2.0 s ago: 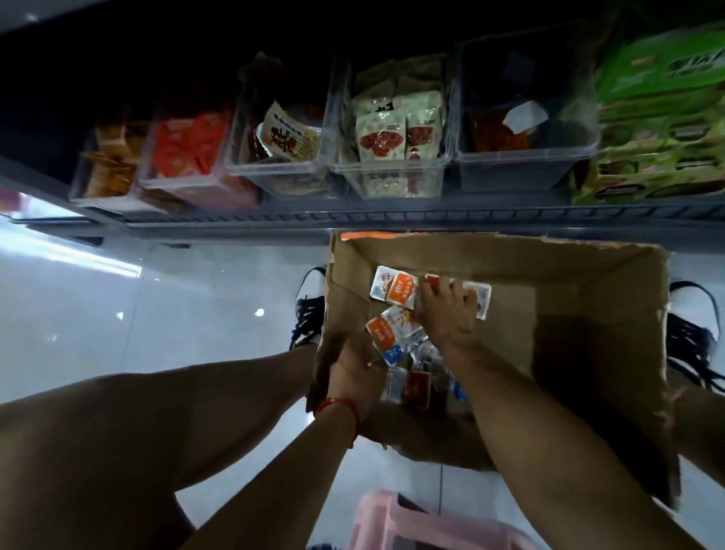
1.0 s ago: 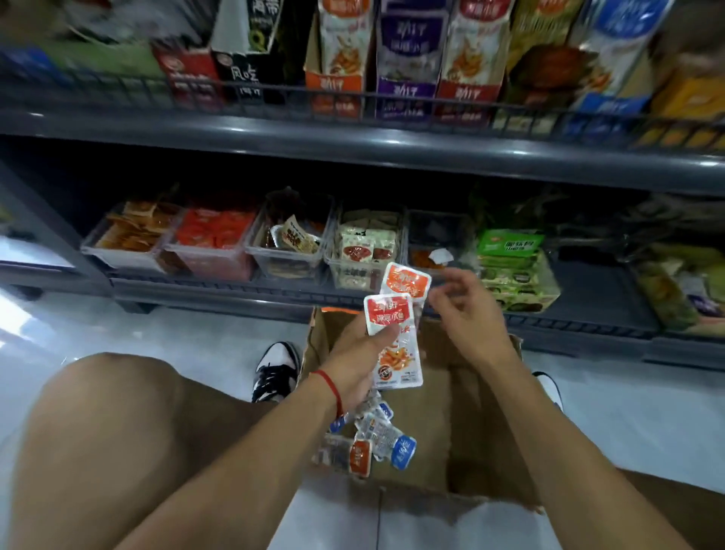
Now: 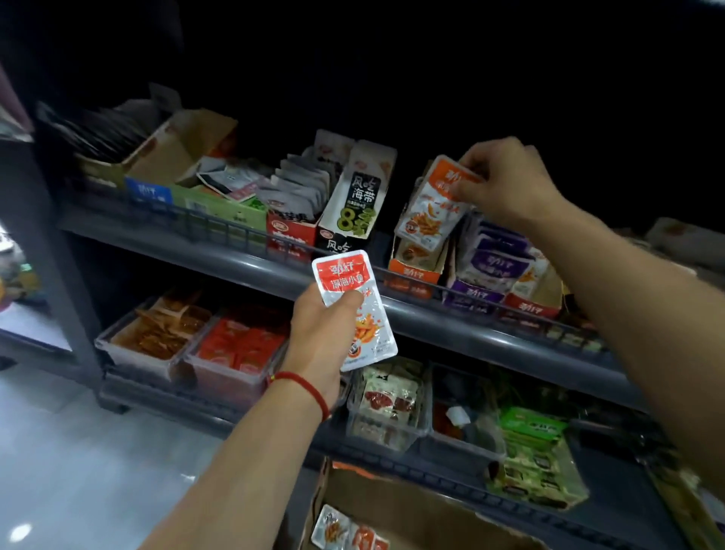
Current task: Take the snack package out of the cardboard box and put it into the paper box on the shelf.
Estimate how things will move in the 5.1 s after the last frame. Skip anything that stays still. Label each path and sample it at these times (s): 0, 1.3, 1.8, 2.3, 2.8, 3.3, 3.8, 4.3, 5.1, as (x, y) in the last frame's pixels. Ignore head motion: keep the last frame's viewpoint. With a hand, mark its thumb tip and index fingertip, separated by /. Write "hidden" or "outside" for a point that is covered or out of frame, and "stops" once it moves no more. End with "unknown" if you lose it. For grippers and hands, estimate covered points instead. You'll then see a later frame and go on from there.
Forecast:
red and white snack packet: (356, 310) (431, 286) (425, 259) (511, 238) (569, 235) (533, 261) stops
orange and white snack packet: (436, 204) (424, 229) (430, 232) stops
left hand: (358, 290)/(364, 283) (423, 292)/(423, 265) (430, 266)/(426, 264) (477, 277)/(453, 257) (452, 281)/(443, 263) (453, 282)/(446, 265) (447, 285)/(440, 265) (444, 335)/(453, 319) outside
right hand: (452, 180)/(459, 167) (437, 198)/(440, 187) (453, 178)/(455, 165) (542, 199)/(535, 192) (597, 205)/(590, 192) (553, 241)/(550, 223) (550, 235)/(557, 209) (583, 286)/(577, 277) outside

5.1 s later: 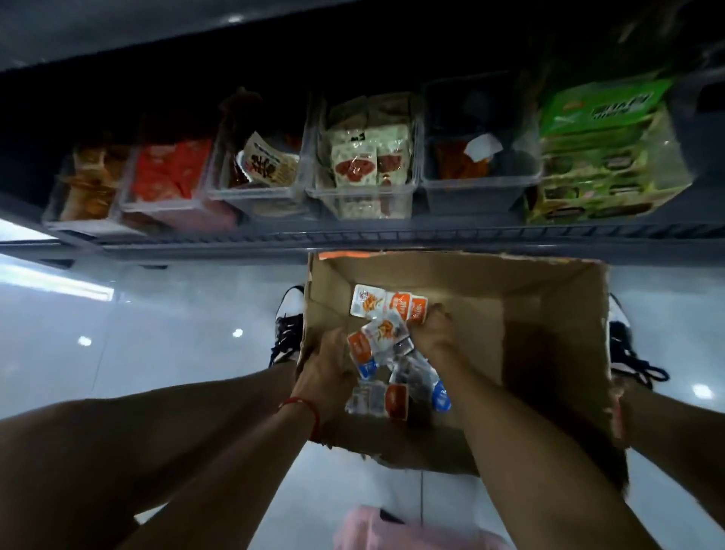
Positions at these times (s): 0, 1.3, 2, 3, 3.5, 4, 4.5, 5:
orange and white snack packet: (379, 303) (373, 239) (436, 269) outside hidden outside outside hidden
orange and white snack packet: (410, 308) (510, 304) (458, 284) outside hidden outside outside outside
left hand: (352, 367)/(347, 336) (320, 270)/(332, 261) (367, 300)/(405, 281) outside outside outside outside (119, 6)/outside
right hand: (402, 320)/(417, 322) (536, 300)/(526, 287) (482, 260)/(483, 246) unknown

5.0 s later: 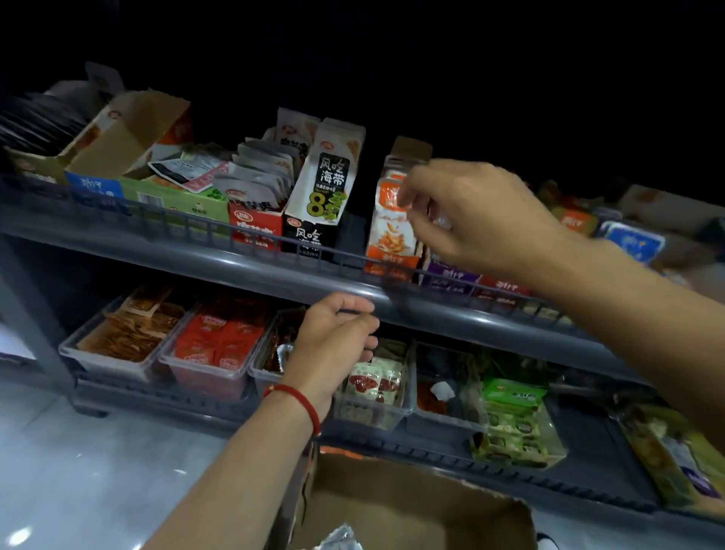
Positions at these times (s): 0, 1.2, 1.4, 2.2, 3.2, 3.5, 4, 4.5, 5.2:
pair of blue and white snack packets: hidden outside outside (488, 535) (627, 431) (716, 330) (665, 257) (630, 273) (618, 275)
left hand: (371, 321)/(374, 309) outside outside (473, 541)/(471, 535) (588, 458)/(591, 430) (569, 429)/(549, 376) (519, 411)/(536, 382) (525, 416)/(538, 384) (481, 425)/(496, 405)
right hand: (413, 205)/(406, 196) outside outside (545, 501)/(515, 502) (642, 413)/(625, 401) outside (675, 241)/(677, 225) (635, 265)/(637, 232) (632, 346)/(624, 335)

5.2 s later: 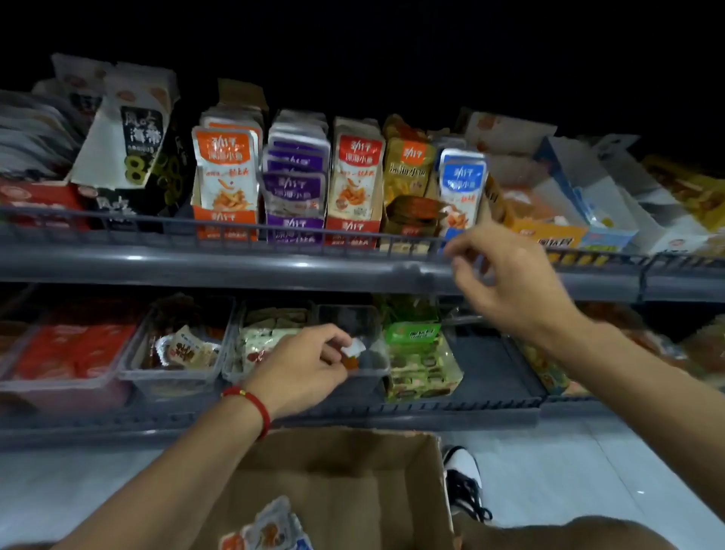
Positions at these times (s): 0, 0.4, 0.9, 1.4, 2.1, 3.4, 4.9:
orange and white snack packet: (258, 535) (258, 535) (250, 547) (266, 533) (296, 518) (226, 139) (224, 173)
blue and white snack packet: outside outside outside (283, 518) (278, 505) (139, 277) (511, 173)
left hand: (344, 368)/(357, 346) (265, 503)/(274, 487) outside outside (296, 512)/(306, 486) (118, 264)/(111, 258) (346, 332)/(343, 305)
right hand: (456, 260)/(449, 251) (325, 503)/(320, 495) outside/(256, 520) outside/(271, 537) (305, 507)/(303, 484) (221, 112)/(222, 82) (547, 149)/(544, 132)

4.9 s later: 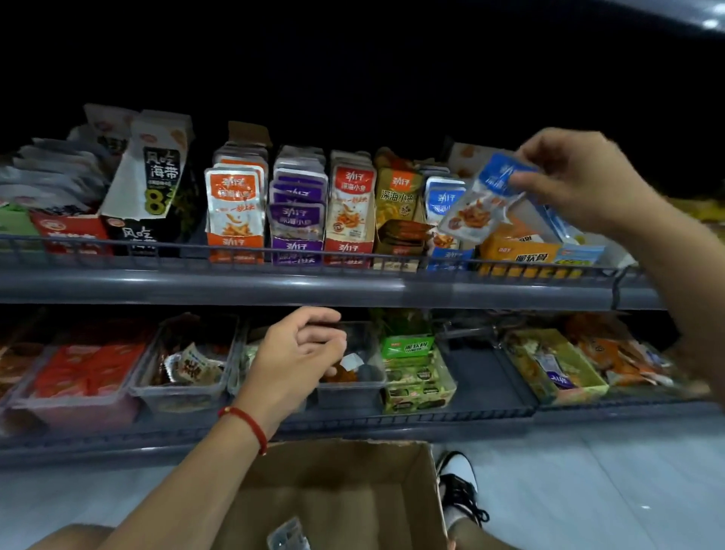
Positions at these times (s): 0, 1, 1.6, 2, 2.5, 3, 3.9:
orange and white snack packet: outside outside outside outside (312, 474) (324, 348) (222, 177)
blue and white snack packet: (484, 200) (451, 215) stops
left hand: (344, 341)/(341, 317) (293, 461)/(299, 449) outside outside (293, 478)/(299, 481) (304, 368)/(309, 360) (164, 330)/(158, 316)
right hand: (512, 180)/(509, 165) (388, 393)/(378, 390) outside outside (354, 437)/(335, 481) (345, 326)/(344, 328) (229, 146)/(233, 134)

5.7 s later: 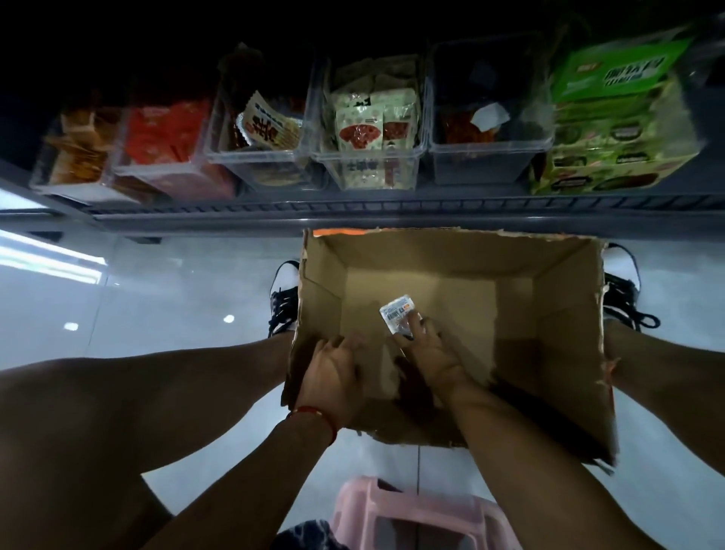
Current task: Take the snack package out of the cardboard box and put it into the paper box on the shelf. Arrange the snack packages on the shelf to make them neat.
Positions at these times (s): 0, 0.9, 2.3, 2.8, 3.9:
blue and white snack packet: (401, 321) (425, 376) hidden hidden hidden
left hand: (352, 364)/(360, 348) (353, 360)/(363, 337) outside outside outside
right hand: (402, 368)/(397, 341) (435, 368)/(416, 344) unknown

